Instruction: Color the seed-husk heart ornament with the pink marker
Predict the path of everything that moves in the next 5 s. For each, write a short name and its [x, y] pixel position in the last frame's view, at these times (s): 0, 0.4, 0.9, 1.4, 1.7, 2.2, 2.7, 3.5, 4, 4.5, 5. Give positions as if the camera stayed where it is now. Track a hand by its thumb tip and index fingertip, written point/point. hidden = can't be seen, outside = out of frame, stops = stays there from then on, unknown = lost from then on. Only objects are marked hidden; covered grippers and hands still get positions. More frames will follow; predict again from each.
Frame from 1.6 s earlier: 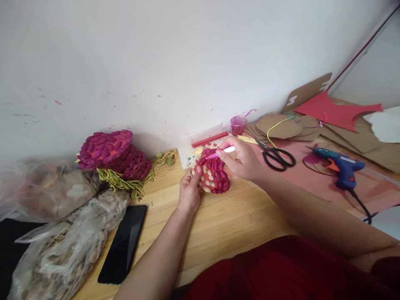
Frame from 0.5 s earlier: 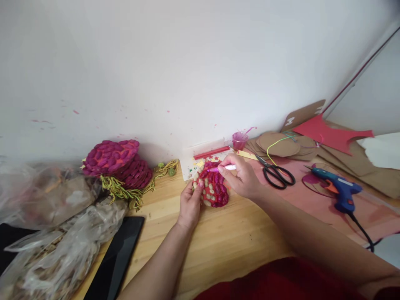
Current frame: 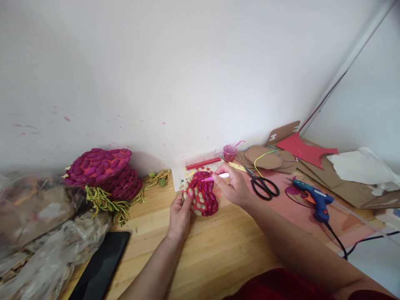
pink and white marker: [216, 178] [238, 142] [234, 148] [231, 148] [232, 146] [220, 155] [210, 177] [210, 179] [213, 178] stops
right hand: [214, 175]/[217, 177] [235, 141]/[237, 142] [232, 147]/[233, 149] [228, 148]/[232, 150] [228, 147]/[232, 149] [219, 145]/[222, 151] [209, 176]/[210, 176] [208, 179]/[209, 179] [211, 177]/[213, 178] stops

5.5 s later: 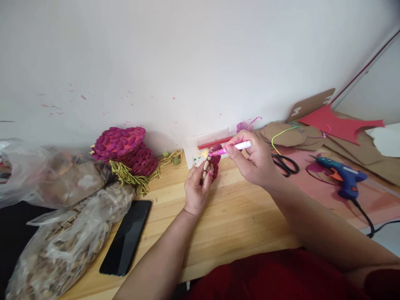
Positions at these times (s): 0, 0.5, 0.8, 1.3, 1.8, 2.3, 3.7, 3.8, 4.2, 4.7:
partly painted pink seed-husk heart ornament: [212, 164] [212, 164] [212, 165] [212, 165] [213, 168] [215, 170] stops
pink and white marker: [230, 148] [233, 144] [233, 143] [233, 142] [230, 143] [231, 144] [222, 154] [222, 154] [221, 154] [224, 150]
right hand: [225, 149]/[229, 150] [228, 146]/[233, 146] [230, 143]/[233, 144] [232, 138]/[234, 142] [229, 140]/[232, 144] [228, 141]/[231, 145] [220, 153]/[221, 155] [219, 156]/[220, 156] [221, 152]/[221, 153] [221, 150]/[222, 151]

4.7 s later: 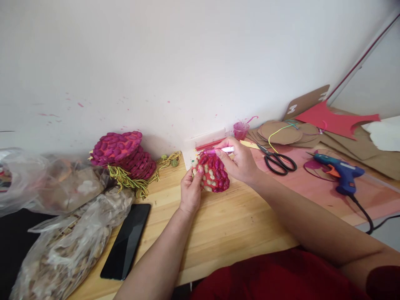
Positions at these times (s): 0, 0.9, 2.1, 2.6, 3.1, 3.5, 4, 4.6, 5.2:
pink and white marker: [219, 151] [217, 153] [216, 154] [217, 153] [220, 150] [219, 150] [218, 152] [217, 153] [214, 158]
right hand: [216, 151]/[217, 152] [216, 152]/[217, 152] [215, 153]/[216, 155] [216, 152]/[216, 153] [217, 150]/[219, 150] [217, 150]/[219, 151] [216, 151]/[218, 153] [214, 153]/[216, 155] [212, 157]/[213, 159]

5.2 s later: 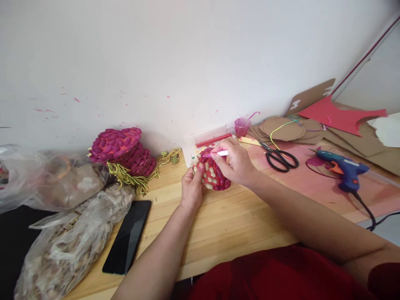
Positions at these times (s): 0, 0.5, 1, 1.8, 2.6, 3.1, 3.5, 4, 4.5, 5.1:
left hand: [204, 165]/[206, 161] [204, 165]/[206, 162] [204, 165]/[206, 164] [205, 166]/[207, 166] [206, 165]/[206, 165] [206, 165]/[207, 166] [207, 165]/[207, 165] [206, 165]/[206, 166] [205, 166]/[207, 167] [207, 168]/[208, 174]

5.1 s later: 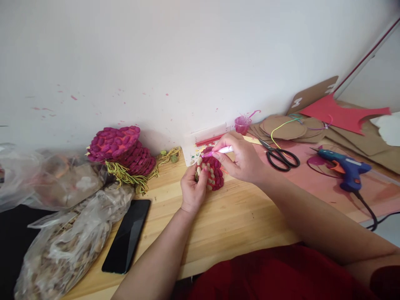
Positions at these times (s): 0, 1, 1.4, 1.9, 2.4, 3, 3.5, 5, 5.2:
partly painted pink seed-husk heart ornament: [211, 172] [206, 167] [206, 166] [206, 165] [206, 165] [206, 165] [206, 164] [211, 164] [211, 164]
pink and white marker: [217, 152] [217, 158] [217, 158] [215, 156] [216, 157] [247, 115] [243, 118] [223, 154] [223, 155]
left hand: [206, 167]/[207, 173] [207, 168]/[207, 165] [206, 168]/[207, 168] [203, 167]/[205, 166] [203, 167]/[204, 167] [203, 167]/[204, 165] [204, 167]/[205, 166] [210, 170]/[208, 160] [209, 170]/[209, 159]
right hand: [214, 153]/[215, 153] [213, 159]/[216, 160] [213, 158]/[217, 161] [211, 160]/[213, 161] [211, 159]/[214, 160] [245, 115]/[243, 116] [240, 117]/[241, 119] [219, 154]/[220, 154] [218, 156]/[220, 157]

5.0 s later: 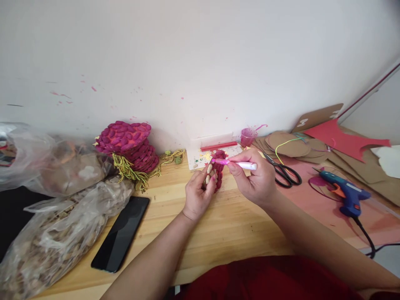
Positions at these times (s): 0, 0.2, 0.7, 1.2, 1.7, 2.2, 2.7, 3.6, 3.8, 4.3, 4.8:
left hand: [214, 176]/[214, 166] [214, 177]/[214, 165] [213, 176]/[214, 168] [213, 175]/[214, 175] [213, 175]/[213, 177] [212, 174]/[213, 174] [211, 173]/[211, 177] [211, 173]/[212, 178] [211, 173]/[213, 175] stops

